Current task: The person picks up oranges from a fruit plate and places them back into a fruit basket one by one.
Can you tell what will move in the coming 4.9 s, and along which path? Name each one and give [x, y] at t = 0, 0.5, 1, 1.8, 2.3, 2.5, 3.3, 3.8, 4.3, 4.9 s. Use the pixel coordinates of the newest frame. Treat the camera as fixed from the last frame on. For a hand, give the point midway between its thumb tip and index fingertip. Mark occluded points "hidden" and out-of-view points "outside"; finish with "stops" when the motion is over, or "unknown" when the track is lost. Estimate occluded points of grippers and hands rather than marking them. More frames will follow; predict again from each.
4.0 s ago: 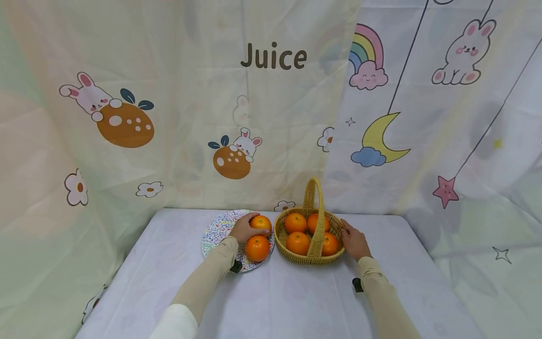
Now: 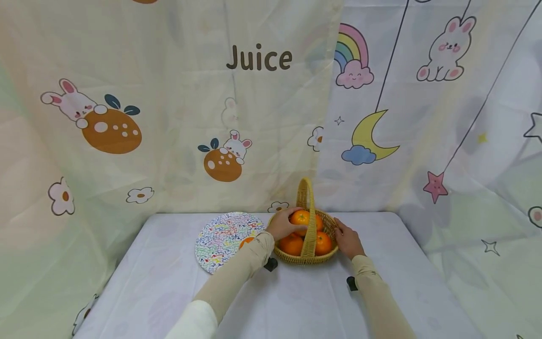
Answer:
left hand: [308, 217] [306, 217] [302, 217] [288, 215] [271, 219] [266, 222] [256, 239] [257, 245] stops

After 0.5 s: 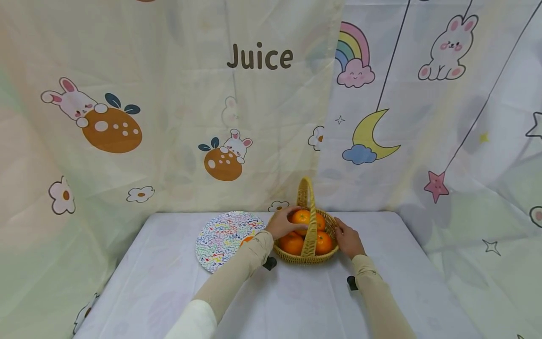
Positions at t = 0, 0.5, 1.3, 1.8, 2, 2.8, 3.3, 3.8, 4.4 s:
left hand: [307, 217] [303, 217] [289, 215] [272, 218] [266, 221] [256, 238] [257, 245] stops

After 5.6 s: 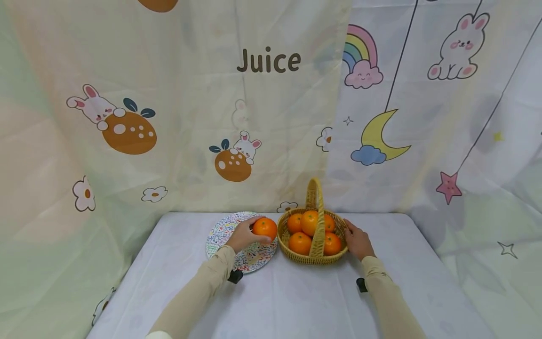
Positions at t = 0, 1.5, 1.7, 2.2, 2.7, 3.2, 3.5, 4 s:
orange: [264, 230] [288, 221] stops
left hand: [271, 229] [294, 218] [293, 219] [293, 221] [289, 222] [282, 223] [273, 224] unknown

